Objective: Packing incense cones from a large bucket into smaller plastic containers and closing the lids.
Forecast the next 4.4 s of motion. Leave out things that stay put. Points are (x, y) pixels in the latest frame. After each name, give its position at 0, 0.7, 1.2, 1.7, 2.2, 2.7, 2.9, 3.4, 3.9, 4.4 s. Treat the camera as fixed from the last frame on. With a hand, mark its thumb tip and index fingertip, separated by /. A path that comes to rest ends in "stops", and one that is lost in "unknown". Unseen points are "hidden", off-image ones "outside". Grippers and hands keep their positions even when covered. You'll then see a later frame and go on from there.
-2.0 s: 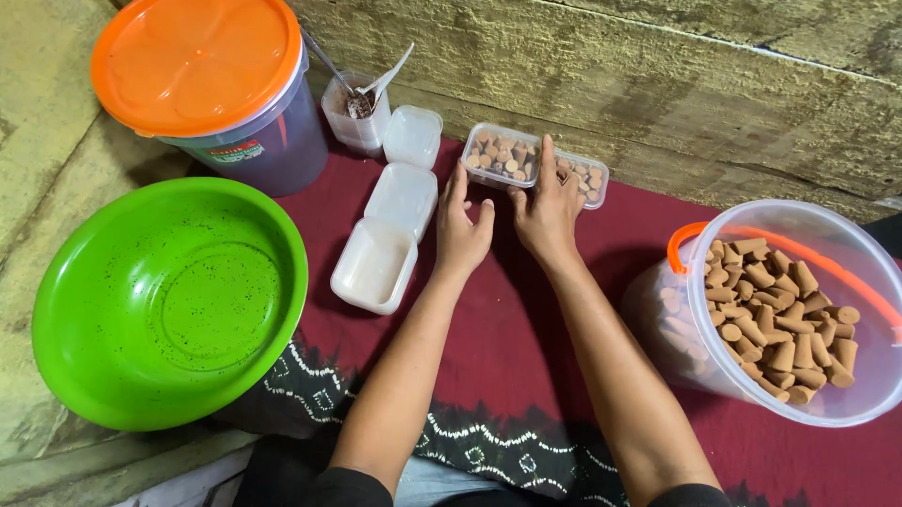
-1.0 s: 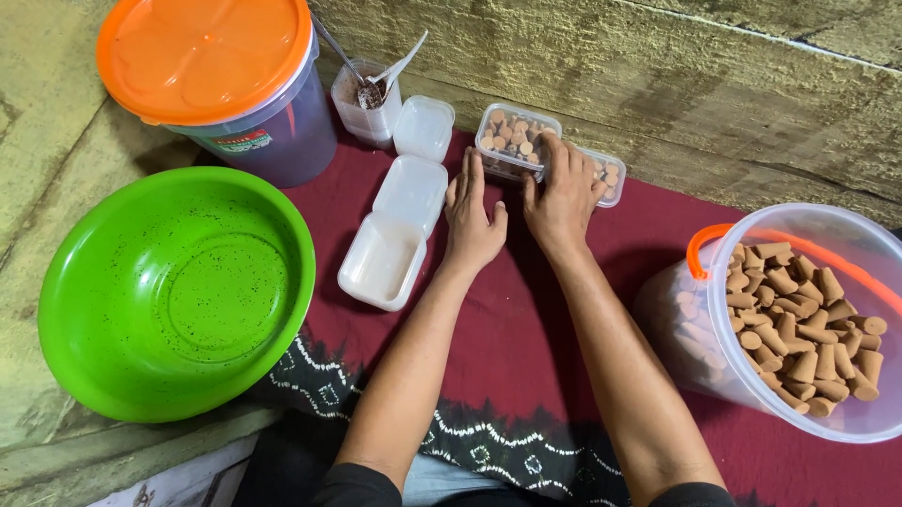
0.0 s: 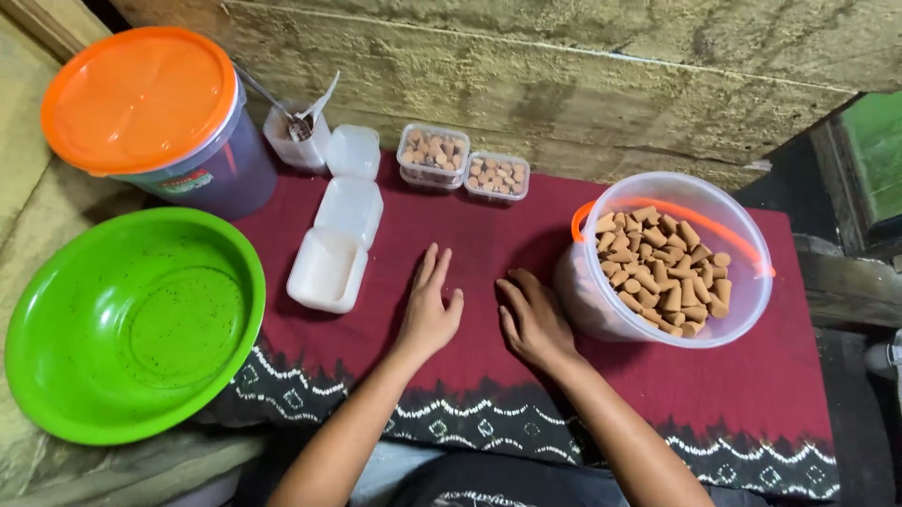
small open clear plastic container: (326, 268) (326, 268) (326, 268) (326, 268) (328, 269) (322, 262) (323, 262) (319, 257) (467, 302) (492, 316)
left hand: (457, 293)/(448, 248) (455, 345)/(467, 316) (343, 324)/(310, 299) (341, 324)/(281, 298) (343, 302)/(273, 274) (341, 298)/(270, 270) (341, 297)/(271, 265) (336, 300)/(260, 263) (442, 350)/(421, 265) (466, 341)/(472, 277)
right hand: (503, 307)/(499, 280) (508, 310)/(503, 285) (499, 305)/(492, 282) (406, 279)/(393, 254) (364, 261)/(354, 234) (365, 253)/(350, 223) (368, 256)/(354, 226) (368, 250)/(352, 220) (490, 323)/(504, 258) (510, 336)/(522, 284)

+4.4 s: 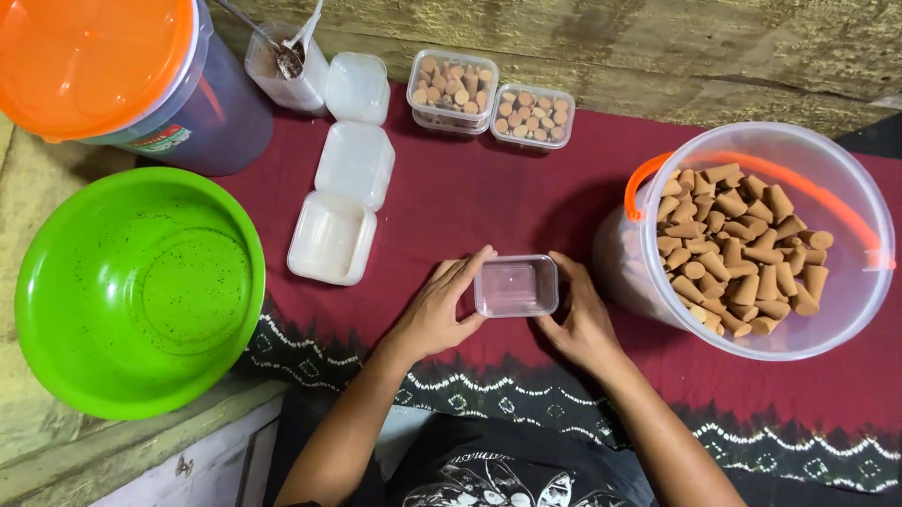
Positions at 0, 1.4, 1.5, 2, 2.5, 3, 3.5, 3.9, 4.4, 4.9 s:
small open clear plastic container: (516, 286) (514, 307) (516, 314) (516, 313) (519, 315) (513, 280) (504, 243) stops
left hand: (485, 315)/(493, 245) (490, 330)/(486, 281) (484, 337)/(490, 262) (498, 346)/(487, 272) (489, 331)/(491, 274) (481, 313)/(478, 241) (477, 279)/(474, 222) (457, 266)/(463, 214) (703, 242)/(724, 238) (666, 237)/(667, 212)
right hand: (535, 308)/(552, 251) (512, 359)/(538, 276) (518, 350)/(548, 277) (542, 344)/(566, 270) (531, 334)/(554, 281) (529, 312)/(569, 239) (523, 274)/(545, 214) (584, 353)/(582, 316) (841, 259)/(836, 235) (721, 215)/(708, 192)

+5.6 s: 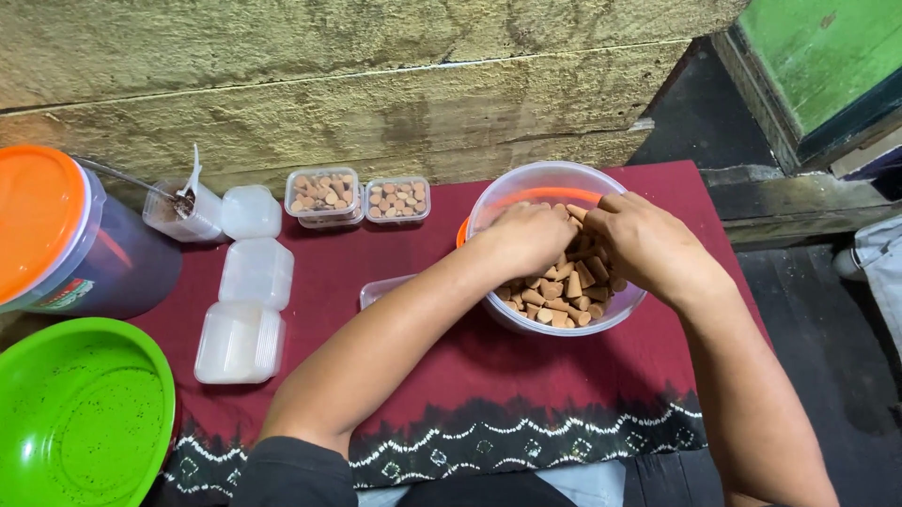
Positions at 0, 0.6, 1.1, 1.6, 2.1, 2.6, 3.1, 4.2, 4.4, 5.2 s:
brown incense cone: hidden (493, 224) (361, 286) hidden hidden hidden (361, 297) hidden hidden hidden
brown incense cone: hidden hidden (396, 321) hidden hidden hidden (371, 296) hidden hidden hidden
left hand: (553, 248)/(564, 224) (480, 228)/(488, 207) (357, 289)/(354, 284) (377, 296)/(378, 294) (366, 299)/(367, 290) (367, 304)/(366, 277) (350, 312)/(347, 320) (522, 257)/(532, 264) (520, 247)/(522, 242) (388, 303)/(383, 294)
right hand: (598, 242)/(596, 233) (586, 240)/(582, 217) (401, 330)/(390, 315) (398, 298)/(397, 297) (392, 295)/(391, 294) (389, 298)/(392, 296) (480, 328)/(480, 322) (598, 257)/(596, 253) (597, 249)/(579, 242) (407, 307)/(400, 291)

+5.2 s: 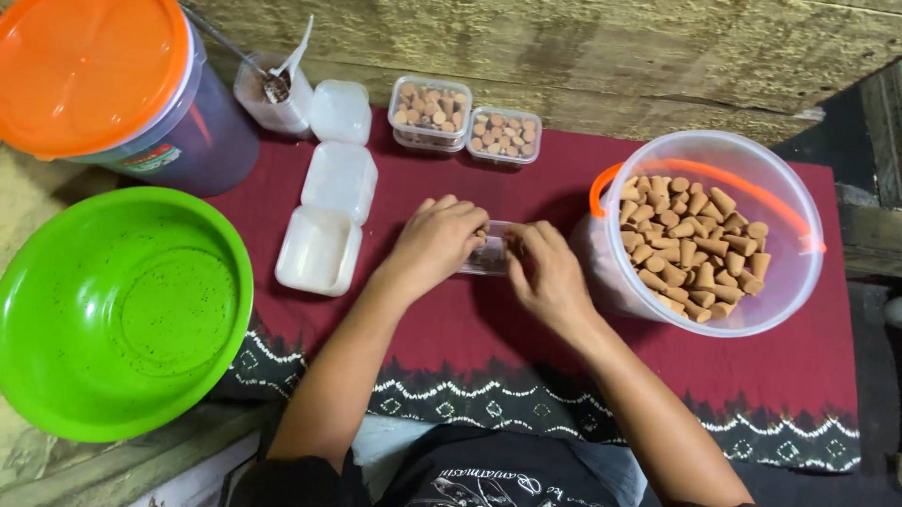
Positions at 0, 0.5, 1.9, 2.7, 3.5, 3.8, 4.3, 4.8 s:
left hand: (480, 245)/(479, 235) (483, 240)/(481, 235) (501, 243)/(499, 223) (500, 236)/(495, 229) (537, 209)/(550, 197) (617, 206)/(637, 203) (680, 242)/(689, 256) (713, 252)/(711, 257)
right hand: (507, 255)/(505, 236) (500, 243)/(507, 245) (545, 311)/(551, 311) (701, 319)/(694, 309) (701, 237)/(684, 211) (701, 238)/(669, 221) (776, 243)/(799, 225) (781, 241)/(766, 210)

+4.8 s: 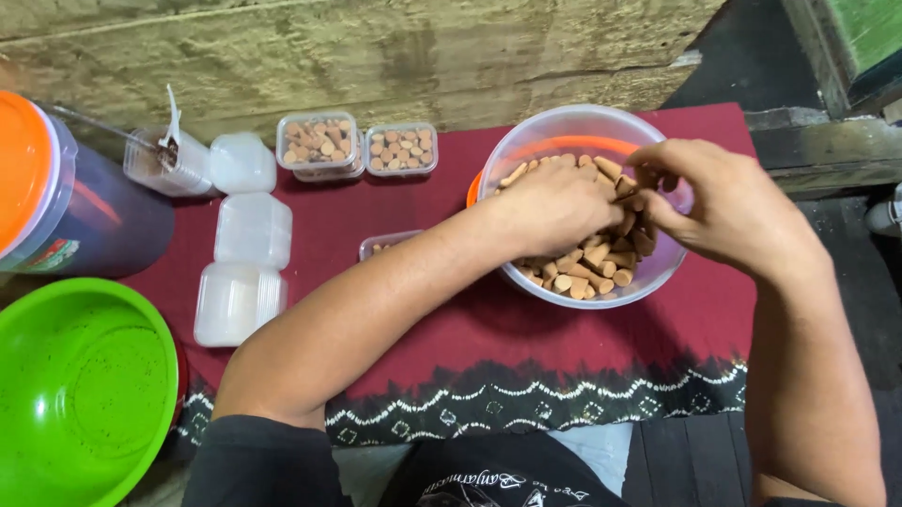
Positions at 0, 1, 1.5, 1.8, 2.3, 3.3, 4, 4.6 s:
left hand: (603, 221)/(607, 225) (363, 280)/(362, 267) (381, 273)/(376, 268) (376, 269)/(376, 262) (372, 267)/(360, 256) (448, 282)/(446, 285) (550, 183)/(547, 189) (574, 172)/(572, 173)
right hand: (651, 200)/(632, 172) (409, 283)/(410, 274) (399, 265)/(398, 262) (396, 265)/(400, 266) (399, 273)/(405, 266) (558, 222)/(533, 192) (634, 175)/(634, 165) (624, 173)/(627, 164)

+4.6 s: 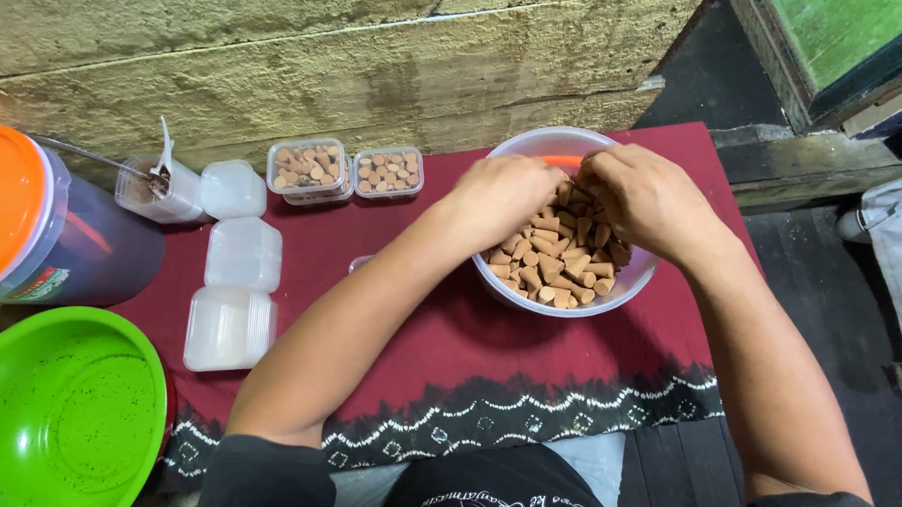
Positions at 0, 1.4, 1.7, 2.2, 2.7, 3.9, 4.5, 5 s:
left hand: (548, 189)/(546, 190) (392, 281)/(390, 277) (390, 284)/(389, 274) (378, 285)/(372, 274) (389, 297)/(383, 288) (377, 281)/(371, 274) (336, 286)/(334, 292) (395, 287)/(385, 294)
right hand: (595, 189)/(597, 181) (406, 282)/(412, 275) (406, 285)/(411, 276) (423, 282)/(427, 279) (426, 308)/(434, 305) (410, 273)/(413, 272) (454, 343)/(466, 343) (537, 349)/(551, 351)

